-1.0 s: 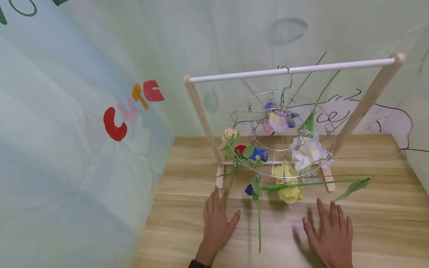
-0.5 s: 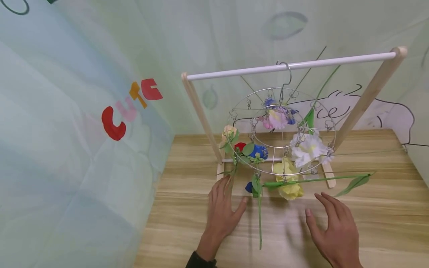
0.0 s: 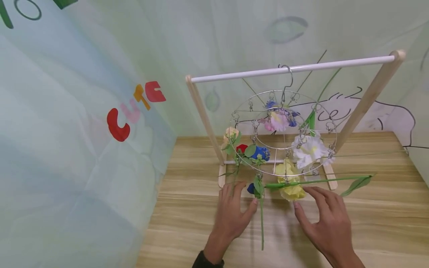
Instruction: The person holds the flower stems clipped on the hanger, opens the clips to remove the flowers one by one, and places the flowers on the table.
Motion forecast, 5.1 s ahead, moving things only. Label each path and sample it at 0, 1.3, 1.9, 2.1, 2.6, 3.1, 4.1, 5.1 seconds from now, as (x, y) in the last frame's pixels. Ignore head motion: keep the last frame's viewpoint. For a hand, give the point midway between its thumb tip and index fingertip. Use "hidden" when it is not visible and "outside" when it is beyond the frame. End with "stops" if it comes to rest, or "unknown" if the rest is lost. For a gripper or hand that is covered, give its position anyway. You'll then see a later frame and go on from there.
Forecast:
blue tulip with green stem: (287, 185) (286, 185) (286, 184) (286, 185) (288, 191) (283, 198) (282, 219) (275, 242)
left hand: (243, 189) (271, 184) (273, 185) (273, 187) (271, 189) (266, 193) (261, 210) (257, 236)
right hand: (290, 195) (277, 182) (275, 182) (275, 182) (274, 186) (272, 185) (278, 208) (265, 241)

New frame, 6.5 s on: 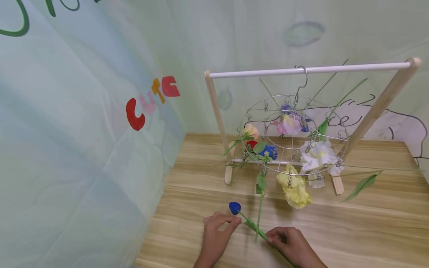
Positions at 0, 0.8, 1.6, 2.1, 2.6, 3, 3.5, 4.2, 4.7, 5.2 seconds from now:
blue tulip with green stem: (261, 233) (248, 222) (243, 203) (243, 193) (242, 191) (241, 191) (242, 192) stops
left hand: (232, 218) (234, 218) (233, 204) (235, 192) (233, 188) stops
right hand: (257, 238) (240, 226) (233, 213) (234, 201) (233, 194) (232, 194) (231, 195) (235, 195) stops

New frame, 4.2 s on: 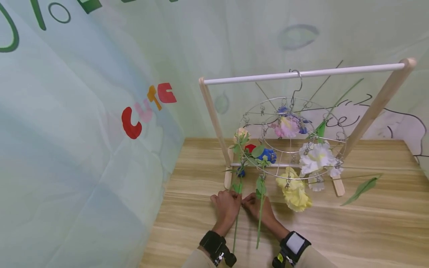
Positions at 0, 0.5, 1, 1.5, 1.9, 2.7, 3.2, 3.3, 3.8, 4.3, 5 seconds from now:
blue tulip with green stem: (239, 206) (239, 206) (240, 207) (241, 173) stops
left hand: (232, 193) (232, 194) (231, 193) (233, 190) (237, 186) (245, 180) (245, 178) (246, 177) (247, 174) (249, 173) (250, 172)
right hand: (235, 200) (237, 200) (237, 201) (241, 198) (247, 196) (253, 196) (257, 189) (258, 187) (257, 179) (255, 176) (253, 174)

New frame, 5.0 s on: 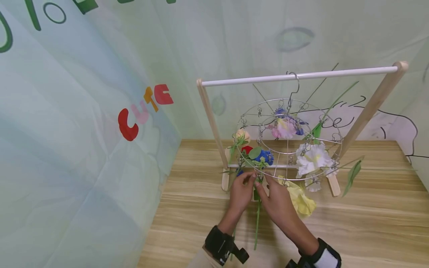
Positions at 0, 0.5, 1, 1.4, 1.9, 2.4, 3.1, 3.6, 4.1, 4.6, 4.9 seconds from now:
left hand: (248, 173) (250, 173) (251, 173) (252, 173) (253, 174) (253, 175) (254, 176) (254, 178) (254, 179) (254, 180) (256, 182)

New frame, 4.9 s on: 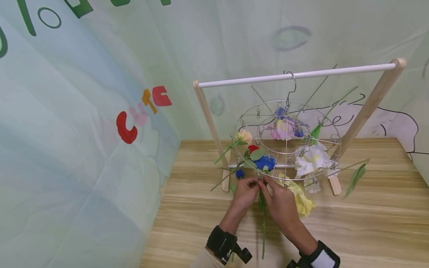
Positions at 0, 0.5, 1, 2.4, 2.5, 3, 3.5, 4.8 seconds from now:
blue rose with leafy stem: (263, 195) (263, 197) (259, 198) (253, 199) stops
left hand: (255, 183) (255, 183) (253, 185) (245, 185) stops
right hand: (252, 179) (255, 182) (252, 185) (244, 186) stops

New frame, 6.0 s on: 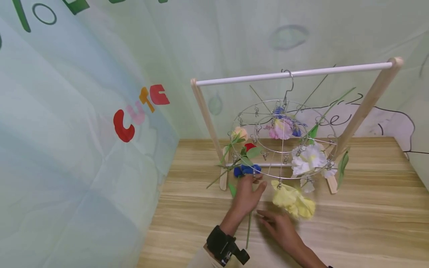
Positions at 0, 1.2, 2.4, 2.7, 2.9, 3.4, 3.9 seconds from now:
left hand: (256, 178) (269, 182) (286, 187) (286, 187) (287, 187) (288, 185) (291, 186)
right hand: (251, 215) (305, 188) (301, 182) (298, 185) (297, 185) (294, 185) (294, 186)

